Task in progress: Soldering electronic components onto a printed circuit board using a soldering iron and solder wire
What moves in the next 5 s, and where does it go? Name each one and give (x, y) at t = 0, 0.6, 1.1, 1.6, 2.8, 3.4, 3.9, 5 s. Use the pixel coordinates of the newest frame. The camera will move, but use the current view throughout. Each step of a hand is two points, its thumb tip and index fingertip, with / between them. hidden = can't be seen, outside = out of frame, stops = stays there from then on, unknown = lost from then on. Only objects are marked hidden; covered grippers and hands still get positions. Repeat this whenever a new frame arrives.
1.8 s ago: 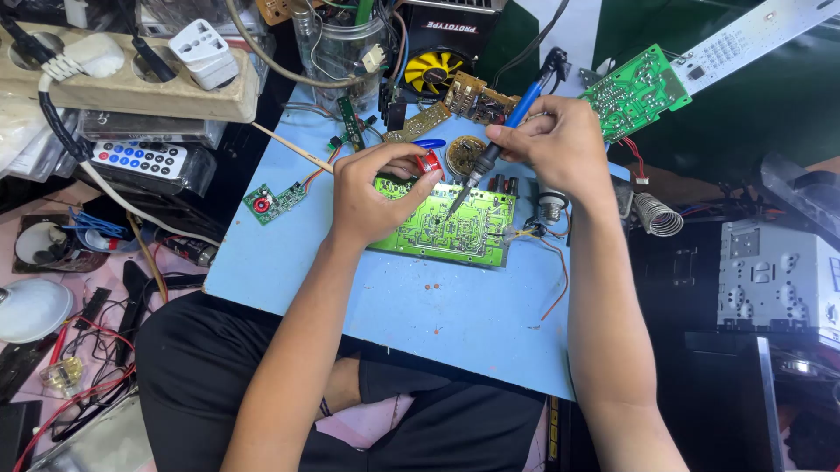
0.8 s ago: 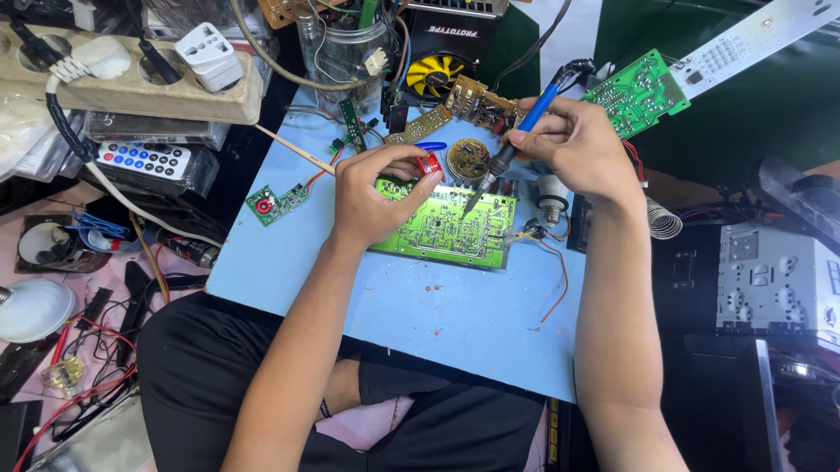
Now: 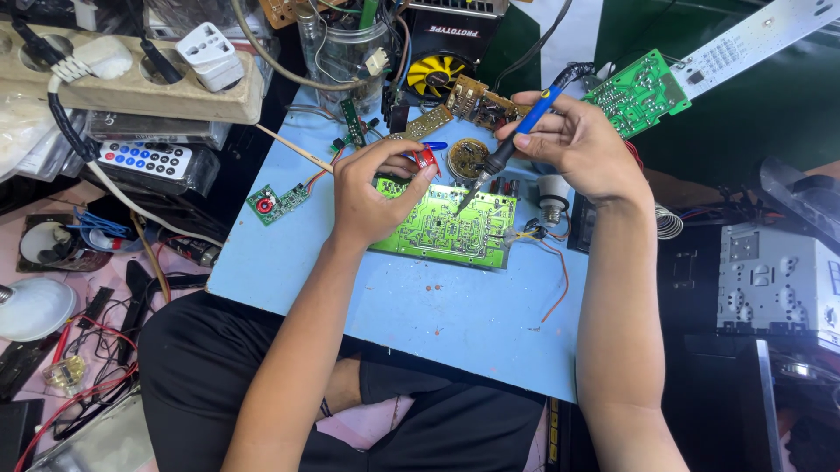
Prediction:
right hand: (514, 141)/(515, 102) (507, 128)/(518, 106) (512, 120)/(532, 118) (514, 117)/(536, 118) (513, 121)/(532, 121) (510, 122)/(529, 121) stops

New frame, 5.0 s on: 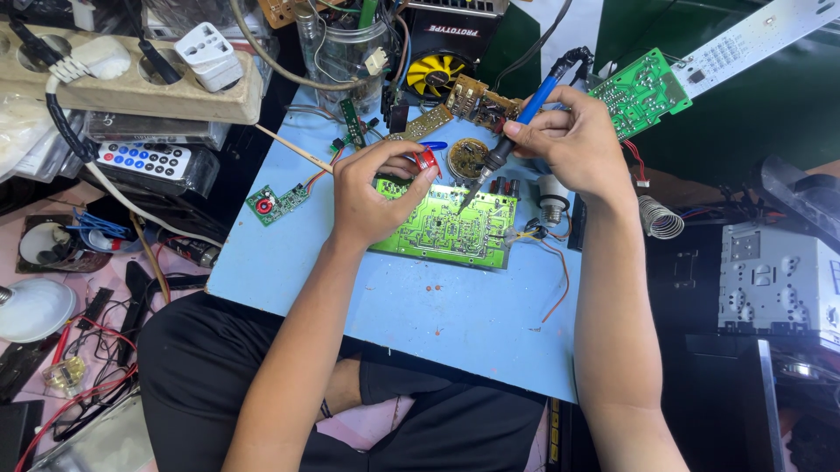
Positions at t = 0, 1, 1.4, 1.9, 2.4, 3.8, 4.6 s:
blue-handled soldering iron: (516, 131) (516, 130) (518, 128) (513, 130) (511, 131) (516, 128) (534, 121)
left hand: (432, 171)/(422, 152) (433, 171)/(424, 153) (433, 170)/(424, 152) (432, 170)/(422, 154) (432, 171)/(422, 153) (443, 184)/(441, 143) (418, 175)/(421, 142)
right hand: (507, 126)/(524, 121) (508, 123)/(526, 120) (512, 121)/(529, 119) (507, 123)/(522, 119) (503, 126)/(520, 119) (505, 124)/(520, 108) (520, 124)/(534, 102)

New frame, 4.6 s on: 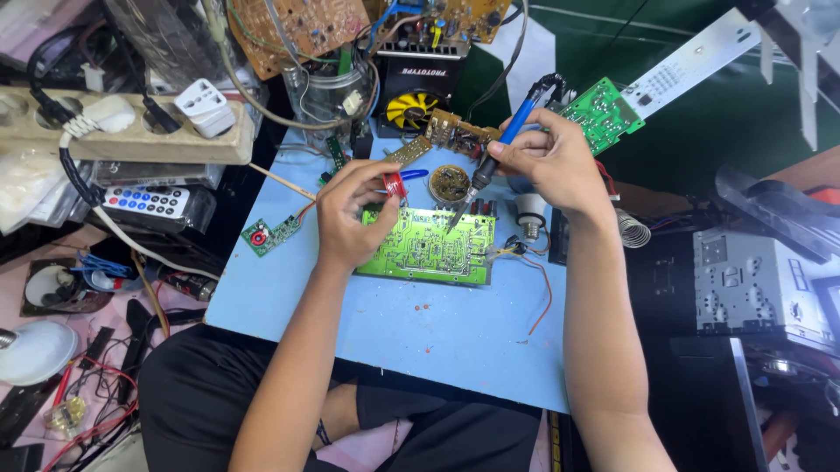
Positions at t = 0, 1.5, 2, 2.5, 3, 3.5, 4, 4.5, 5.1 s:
blue-handled soldering iron: (500, 147) (502, 145) (509, 142) (496, 145) (489, 145) (480, 138) (487, 137) stops
red solder wire spool: (394, 185) (387, 176) (427, 174) (433, 144) (411, 150) (401, 153) (402, 157) (403, 146) (402, 145)
left hand: (397, 200)/(398, 171) (396, 194)/(393, 156) (436, 182)/(443, 158) (438, 155)/(449, 132) (420, 157)/(426, 131) (410, 151)/(417, 137) (403, 147)/(417, 141) (403, 144)/(418, 124) (407, 157)/(411, 126)
right hand: (487, 150)/(499, 130) (491, 145)/(501, 125) (500, 144)/(512, 125) (486, 148)/(494, 127) (480, 144)/(488, 126) (470, 138)/(477, 120) (476, 137)/(482, 120) (477, 138)/(483, 122) (476, 144)/(482, 124)

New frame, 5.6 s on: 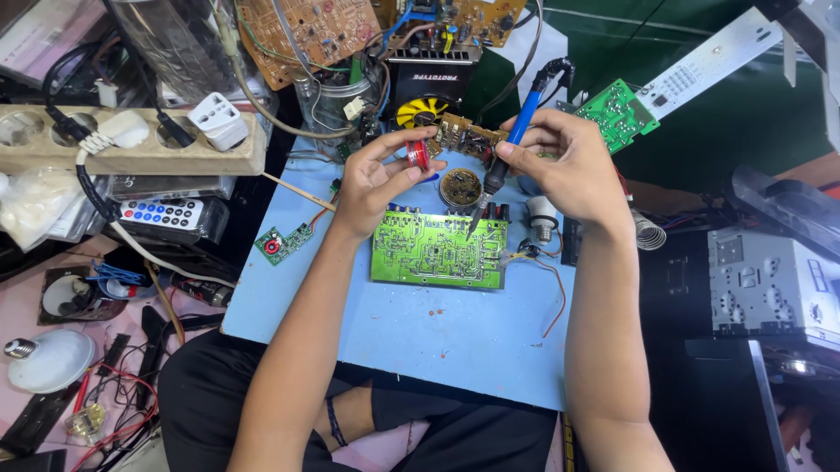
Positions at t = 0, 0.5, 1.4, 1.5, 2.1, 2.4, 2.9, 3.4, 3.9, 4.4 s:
blue-handled soldering iron: (508, 147) (509, 149) (508, 158) (510, 157) (510, 158) (506, 156) (508, 142) (509, 134) (515, 135) (534, 126)
red solder wire spool: (419, 155) (422, 160) (467, 146) (487, 144) (507, 151) (496, 141) (497, 122) (496, 115) (502, 112) (515, 104)
left hand: (423, 173)/(427, 136) (434, 183)/(431, 139) (468, 153)/(473, 127) (485, 143)/(494, 123) (522, 156)/(522, 144) (517, 130)/(517, 126) (508, 96)/(506, 93) (494, 84)/(490, 83) (495, 94)/(490, 83) (524, 59)/(518, 40)
right hand: (499, 149)/(505, 127) (497, 151)/(504, 134) (495, 163)/(501, 144) (496, 158)/(498, 139) (504, 152)/(483, 136) (493, 155)/(483, 118) (484, 138)/(501, 111) (492, 131)/(510, 109) (497, 128)/(514, 111) (518, 123)/(537, 123)

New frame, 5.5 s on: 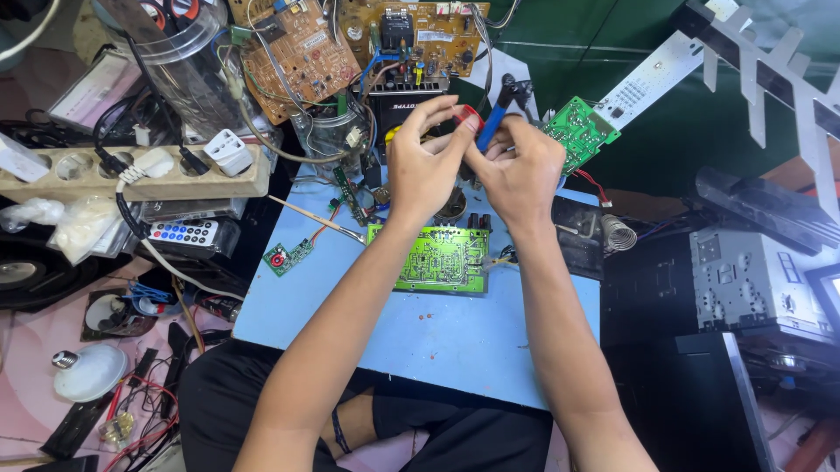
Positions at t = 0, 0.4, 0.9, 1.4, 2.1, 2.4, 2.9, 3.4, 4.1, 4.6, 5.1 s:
blue-handled soldering iron: (483, 140) (491, 132) (487, 133) (493, 130) (486, 129) (487, 130) (484, 132) (479, 132) (482, 139) (489, 137) (527, 117)
red solder wire spool: (469, 118) (478, 116) (471, 116) (479, 112) (467, 116) (465, 115) (466, 116) (465, 122) (458, 123) (429, 116) (399, 178)
left hand: (474, 121)/(458, 98) (489, 142)/(475, 99) (484, 127)/(471, 103) (495, 140)/(484, 102) (464, 96)/(465, 85) (462, 93)/(465, 84) (473, 94)/(474, 82) (477, 92)/(471, 81) (468, 101)/(450, 85) (427, 101)/(435, 84) (386, 173)/(397, 157)
right hand: (477, 126)/(487, 134) (479, 130)/(492, 130) (484, 124)/(486, 133) (487, 125)/(496, 130) (464, 126)/(486, 131) (464, 130)/(480, 118) (454, 137)/(473, 120) (453, 147)/(468, 132) (452, 137)/(462, 128) (459, 138)/(468, 118) (518, 109)/(532, 104)

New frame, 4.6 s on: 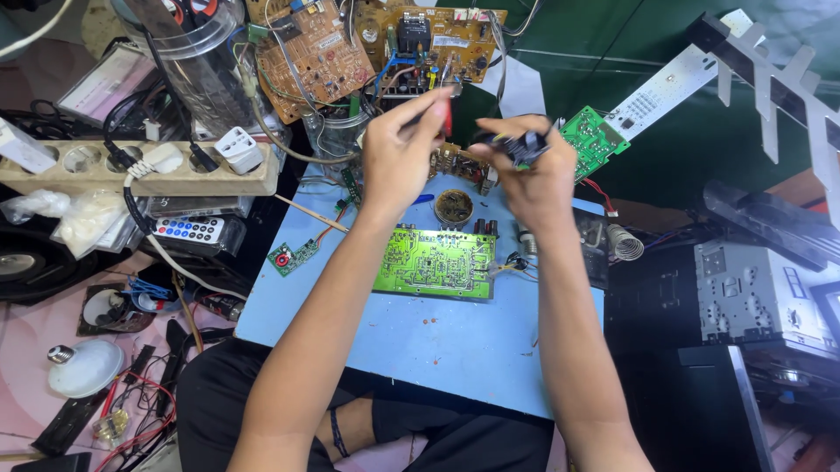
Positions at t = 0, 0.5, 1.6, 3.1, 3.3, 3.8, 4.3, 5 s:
blue-handled soldering iron: (504, 144) (543, 125) (557, 144) (482, 164) (476, 167) (472, 175) stops
red solder wire spool: (445, 121) (412, 182) (389, 210) (378, 216) (373, 217) (373, 227) (394, 221) (395, 219)
left hand: (443, 106)/(451, 90) (399, 176)/(410, 160) (388, 217)/(402, 210) (380, 222)/(390, 210) (389, 221)/(389, 214) (395, 223)/(387, 223) (404, 230)/(399, 210) (403, 226)/(390, 218)
right hand: (473, 144)/(484, 125) (534, 118)/(548, 112) (565, 125)/(556, 117) (482, 170)/(487, 147) (473, 172)/(474, 144) (463, 180)/(472, 167) (460, 185)/(467, 181) (462, 189)/(466, 171)

